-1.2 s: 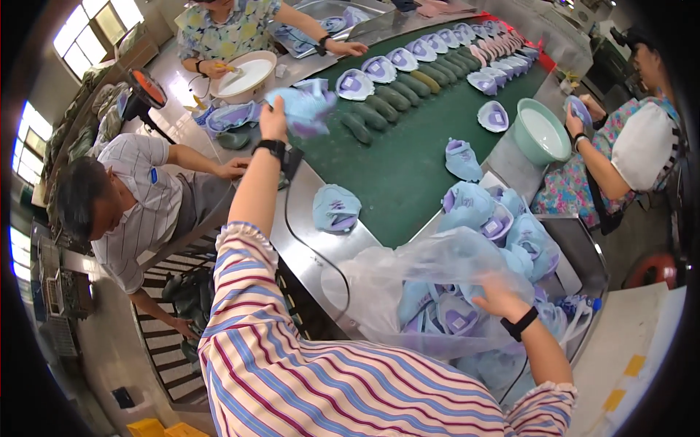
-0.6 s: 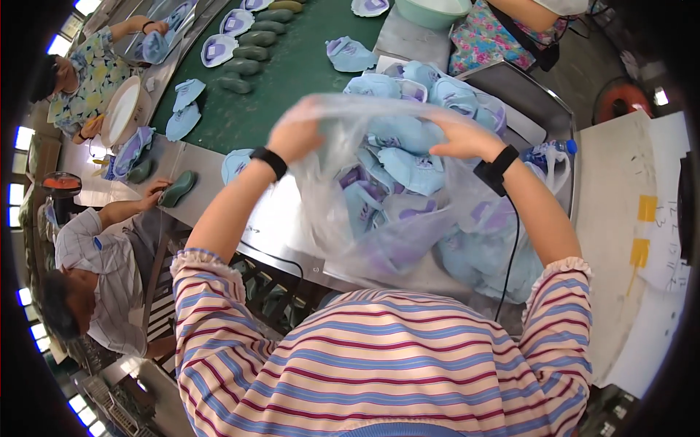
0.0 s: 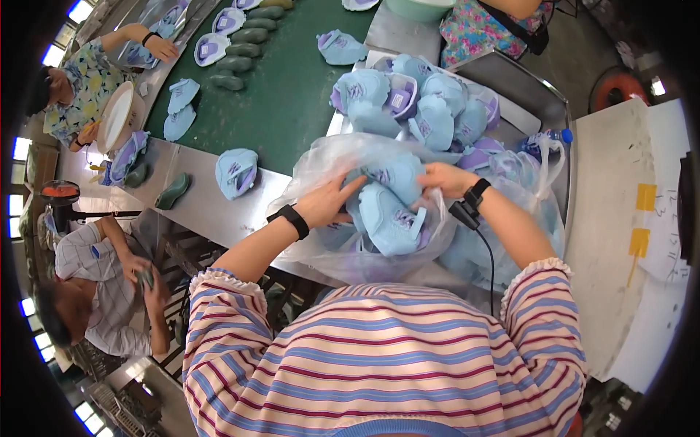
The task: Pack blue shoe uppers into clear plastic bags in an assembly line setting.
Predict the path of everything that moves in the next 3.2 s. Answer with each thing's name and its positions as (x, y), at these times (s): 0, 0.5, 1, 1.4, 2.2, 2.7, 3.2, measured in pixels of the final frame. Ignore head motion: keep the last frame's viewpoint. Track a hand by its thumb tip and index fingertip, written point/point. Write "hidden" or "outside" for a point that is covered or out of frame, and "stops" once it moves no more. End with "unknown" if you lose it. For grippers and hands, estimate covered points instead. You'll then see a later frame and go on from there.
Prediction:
clear plastic bag of shoe uppers: (370, 210) (380, 222) (358, 243) stops
blue shoe upper: hidden (354, 202) (343, 201) (285, 175) (302, 165) (330, 85) (354, 117)
blue shoe upper: (390, 219) (390, 219) (394, 224) (407, 196) (321, 257) (366, 157) (356, 174)
left hand: (343, 217)/(369, 179) (330, 198)/(351, 195) (339, 201)/(332, 182) (276, 210)/(271, 194) (251, 187)/(251, 170) (310, 109)/(297, 92) (335, 136)/(318, 107)
right hand: (415, 178)/(410, 184) (472, 191)/(465, 181) (393, 224)/(380, 181) (430, 199)/(424, 177) (371, 233)/(366, 237) (395, 137)/(401, 111) (395, 150)/(400, 112)

